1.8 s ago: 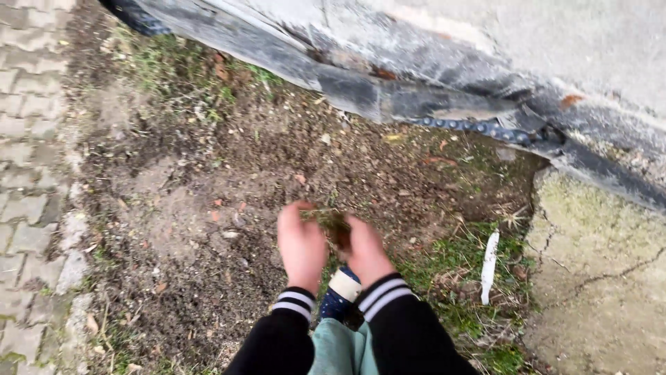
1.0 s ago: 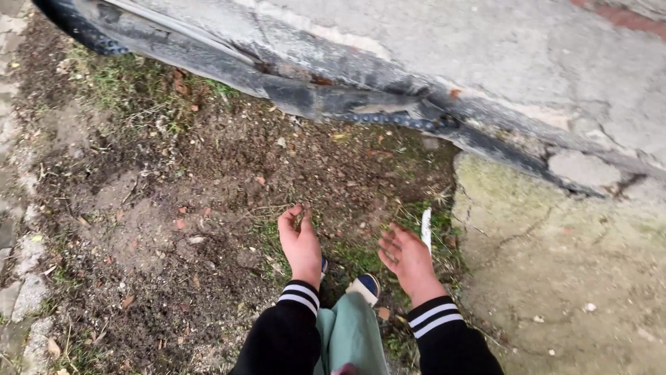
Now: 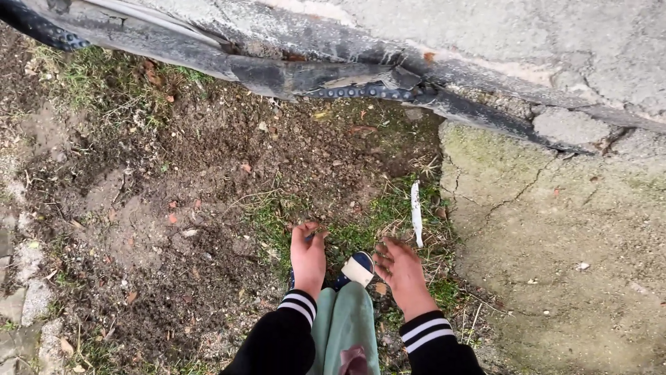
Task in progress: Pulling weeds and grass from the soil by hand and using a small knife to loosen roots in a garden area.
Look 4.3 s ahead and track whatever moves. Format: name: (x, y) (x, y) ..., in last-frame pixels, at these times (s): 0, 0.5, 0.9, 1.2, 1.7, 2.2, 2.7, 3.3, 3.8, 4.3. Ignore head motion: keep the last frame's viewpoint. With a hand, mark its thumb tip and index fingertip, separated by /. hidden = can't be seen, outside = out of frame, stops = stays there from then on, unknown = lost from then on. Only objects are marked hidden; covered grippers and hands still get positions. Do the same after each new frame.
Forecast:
left hand: (317, 234)/(316, 228) (301, 222)/(297, 213) (302, 229)/(299, 221) (298, 222)/(297, 216) (270, 214)/(268, 208) (274, 243)/(271, 238) (266, 270)/(263, 263) (231, 286)/(219, 278) (211, 268)/(200, 258) (253, 235)/(246, 225)
right hand: (388, 244)/(382, 240) (356, 226)/(352, 224) (353, 224)/(350, 222) (339, 218)/(337, 218) (322, 205)/(323, 206) (339, 230)/(342, 231) (322, 253)/(325, 252) (289, 272)/(296, 268) (267, 260)/(265, 255) (275, 213)/(271, 205)

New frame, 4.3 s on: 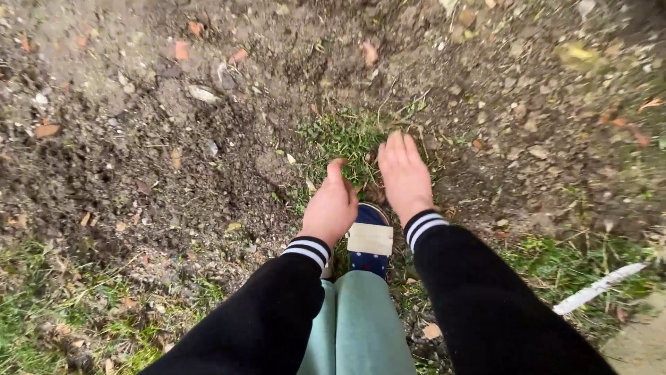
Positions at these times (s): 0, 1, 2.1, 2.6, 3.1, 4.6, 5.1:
left hand: (353, 190)/(344, 162) (393, 182)/(389, 178) (424, 168)/(421, 158) (430, 169)/(423, 169) (412, 192)/(404, 179) (371, 150)/(368, 145) (368, 182)/(367, 174)
right hand: (393, 170)/(389, 150) (418, 195)/(414, 211) (440, 186)/(441, 181) (438, 173)/(430, 174) (431, 180)/(437, 165) (392, 135)/(394, 145) (366, 148)/(370, 163)

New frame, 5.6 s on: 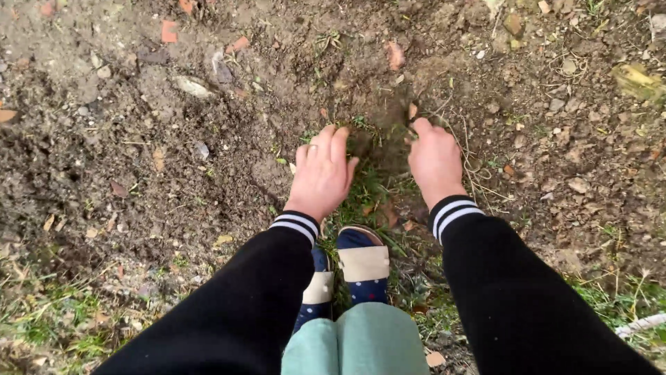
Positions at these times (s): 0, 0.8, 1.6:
small tuft of green weeds: (406, 135) (402, 138) outside
left hand: (359, 157)/(346, 131) (336, 159)/(338, 128) (291, 141)/(281, 91)
right hand: (412, 134)/(414, 123) (410, 148)/(415, 136) outside

